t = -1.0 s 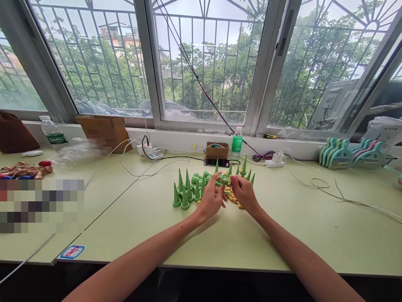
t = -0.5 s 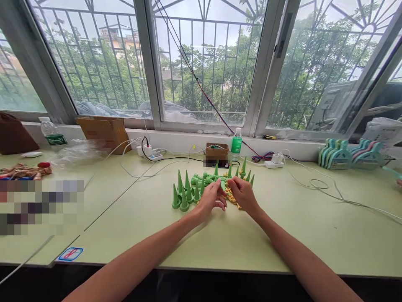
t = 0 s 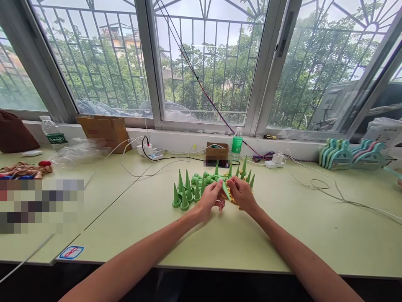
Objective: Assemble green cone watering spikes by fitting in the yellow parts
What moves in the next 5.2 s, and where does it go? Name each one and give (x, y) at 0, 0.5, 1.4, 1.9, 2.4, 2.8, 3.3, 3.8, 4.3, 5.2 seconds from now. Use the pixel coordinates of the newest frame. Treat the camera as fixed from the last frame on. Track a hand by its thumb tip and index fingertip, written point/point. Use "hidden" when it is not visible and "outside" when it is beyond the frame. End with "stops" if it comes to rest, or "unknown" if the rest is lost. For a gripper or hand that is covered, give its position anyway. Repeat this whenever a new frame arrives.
left hand: (224, 180)/(224, 191) (227, 182)/(221, 190) (230, 190)/(230, 183) (229, 187)/(222, 182) (220, 176)/(220, 190) (223, 181)/(224, 193) (230, 186)/(226, 193) (230, 189)/(228, 189) (230, 188)/(226, 181) (226, 182)/(224, 192)
right hand: (228, 180)/(230, 189) (230, 179)/(234, 191) (230, 179)/(235, 197) (231, 177)/(233, 192) (226, 182)/(233, 193) (227, 181)/(234, 191) (230, 179)/(235, 194) (230, 179)/(239, 193) (231, 177)/(234, 192) (228, 180)/(230, 188)

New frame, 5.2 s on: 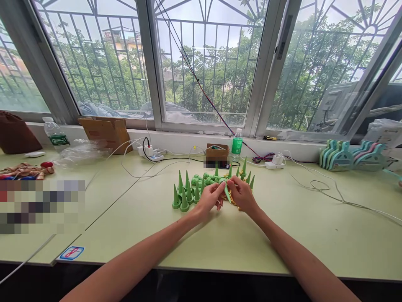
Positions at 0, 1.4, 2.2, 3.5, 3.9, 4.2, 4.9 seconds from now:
green cone watering spike: (226, 190) (227, 185) (223, 184) (223, 181) (226, 183) (226, 182) (227, 188)
left hand: (226, 183)/(224, 193) (229, 193)/(227, 187) (218, 178)/(219, 188) (229, 187)/(227, 187) (230, 190)/(229, 186) (229, 188)/(226, 183) (227, 182)/(226, 194)
right hand: (228, 181)/(230, 189) (229, 179)/(234, 197) (229, 180)/(232, 192) (228, 180)/(233, 196) (228, 180)/(235, 198) (231, 178)/(234, 193) (230, 179)/(235, 191)

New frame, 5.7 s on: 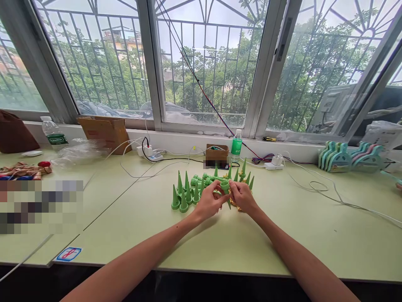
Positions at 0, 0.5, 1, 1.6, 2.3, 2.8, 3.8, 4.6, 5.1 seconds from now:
left hand: (231, 195)/(225, 189) (229, 194)/(223, 191) (220, 181)/(222, 194) (224, 184)/(223, 193) (230, 190)/(225, 189) (229, 192)/(228, 186) (224, 182)/(224, 192) (229, 189)/(223, 190) (231, 193)/(226, 191)

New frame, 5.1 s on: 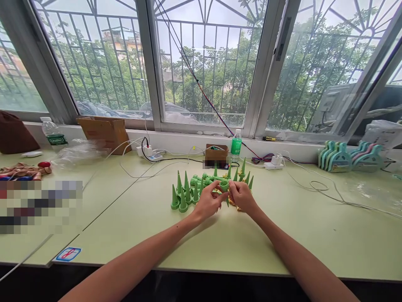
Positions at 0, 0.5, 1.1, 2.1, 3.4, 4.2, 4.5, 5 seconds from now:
green cone watering spike: (225, 190) (226, 181) (222, 188) (224, 184) (223, 188) (225, 188) (224, 183) (220, 186)
left hand: (231, 193)/(225, 191) (225, 184)/(221, 188) (222, 180)/(224, 191) (229, 191)/(227, 188) (223, 182)/(224, 192) (231, 193)/(224, 191) (229, 190)/(224, 188) (219, 179)/(222, 191)

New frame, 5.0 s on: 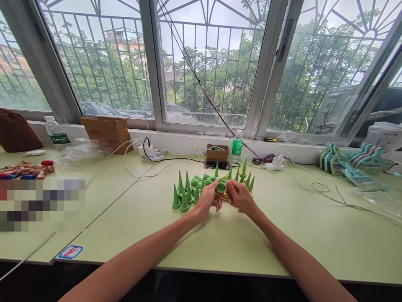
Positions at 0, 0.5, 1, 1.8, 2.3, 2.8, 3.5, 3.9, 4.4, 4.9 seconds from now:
green cone watering spike: (221, 186) (223, 189) (224, 183) (227, 182) (226, 189) (227, 192) (227, 187) (229, 181) (222, 188) (224, 189)
left hand: (220, 179)/(223, 192) (224, 183)/(223, 190) (229, 190)/(225, 187) (224, 184)/(221, 188) (225, 183)/(224, 196) (228, 185)/(223, 195) (231, 192)/(229, 191) (229, 189)/(226, 187) (222, 180)/(222, 191) (225, 184)/(223, 190)
right hand: (227, 183)/(230, 195) (228, 182)/(232, 192) (228, 180)/(234, 198) (232, 178)/(234, 192) (228, 181)/(232, 193) (229, 181)/(233, 194) (229, 179)/(237, 198) (234, 176)/(236, 193) (227, 182)/(231, 194) (227, 182)/(233, 193)

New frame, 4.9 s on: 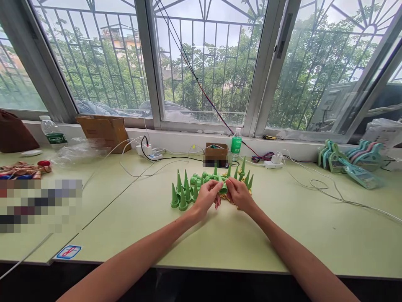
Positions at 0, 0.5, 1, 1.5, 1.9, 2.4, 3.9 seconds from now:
left hand: (224, 182)/(222, 189) (229, 189)/(227, 186) (225, 185)/(221, 183) (221, 179)/(218, 186) (224, 181)/(219, 185) (225, 183)/(220, 184) (217, 179)/(223, 195)

